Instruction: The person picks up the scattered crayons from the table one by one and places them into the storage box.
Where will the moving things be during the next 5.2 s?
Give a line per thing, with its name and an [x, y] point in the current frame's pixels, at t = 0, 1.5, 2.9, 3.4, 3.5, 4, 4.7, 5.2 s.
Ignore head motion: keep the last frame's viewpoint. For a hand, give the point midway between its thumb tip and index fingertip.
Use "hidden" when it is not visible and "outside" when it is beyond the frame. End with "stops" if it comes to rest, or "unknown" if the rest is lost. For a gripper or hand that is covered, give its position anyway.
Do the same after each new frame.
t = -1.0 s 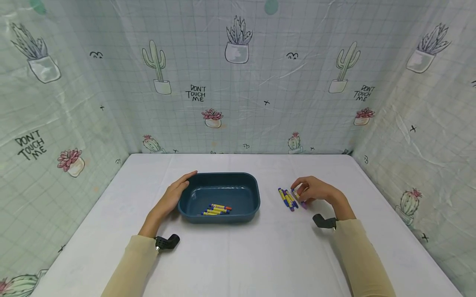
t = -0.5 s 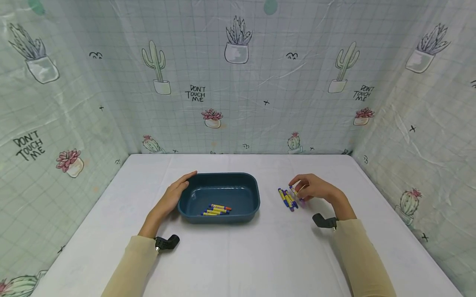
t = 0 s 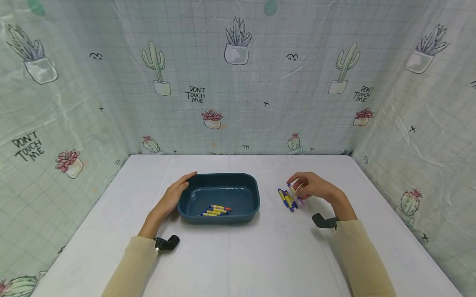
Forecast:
magenta crayon with yellow wrapper: [296, 192] [264, 183] [222, 195] [220, 204] stops
right hand: [291, 189] [259, 180] [215, 195] [212, 204] [212, 204] [212, 204] [214, 204] [217, 202]

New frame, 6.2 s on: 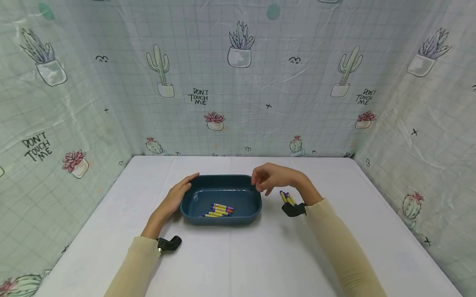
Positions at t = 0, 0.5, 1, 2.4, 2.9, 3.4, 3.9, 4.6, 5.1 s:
right hand: [254, 188] [280, 187] [291, 194] [290, 199] [290, 198] [291, 198] [291, 197] [289, 193] [287, 192]

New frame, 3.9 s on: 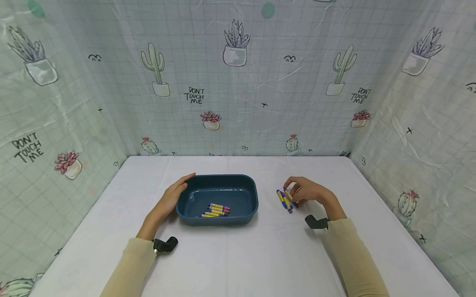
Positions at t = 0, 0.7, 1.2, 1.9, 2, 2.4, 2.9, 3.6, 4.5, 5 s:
dark crayon with yellow wrapper: [290, 197] [288, 195] [287, 194] [285, 191] [283, 190] [276, 187] [259, 182] [234, 186] [222, 202] [221, 204]
right hand: [287, 195] [285, 192] [284, 191] [282, 188] [280, 188] [271, 185] [254, 180] [230, 186] [218, 202] [215, 204]

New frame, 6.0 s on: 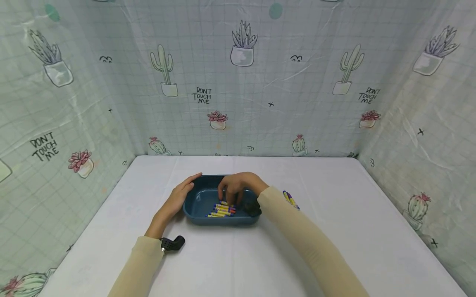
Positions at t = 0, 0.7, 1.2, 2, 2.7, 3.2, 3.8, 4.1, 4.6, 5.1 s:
right hand: [222, 202] [232, 187] [264, 182] [289, 195] [289, 201] [289, 200] [290, 199] [290, 197] [290, 195] [292, 193]

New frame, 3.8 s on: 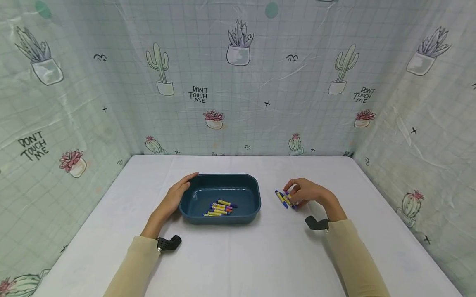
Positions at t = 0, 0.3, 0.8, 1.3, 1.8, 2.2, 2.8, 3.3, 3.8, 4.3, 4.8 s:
purple crayon with yellow wrapper: [291, 199] [291, 198] [291, 196] [291, 195] [291, 195] [290, 191] [286, 187] [269, 176] [241, 177] [229, 189] [225, 195]
right hand: [287, 198] [286, 196] [287, 194] [288, 192] [287, 191] [286, 188] [282, 183] [263, 173] [234, 176] [223, 189] [220, 195]

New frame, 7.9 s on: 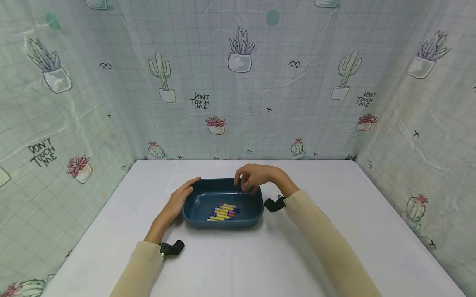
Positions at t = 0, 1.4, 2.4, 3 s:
right hand: [237, 188] [287, 199] [286, 202] [286, 203]

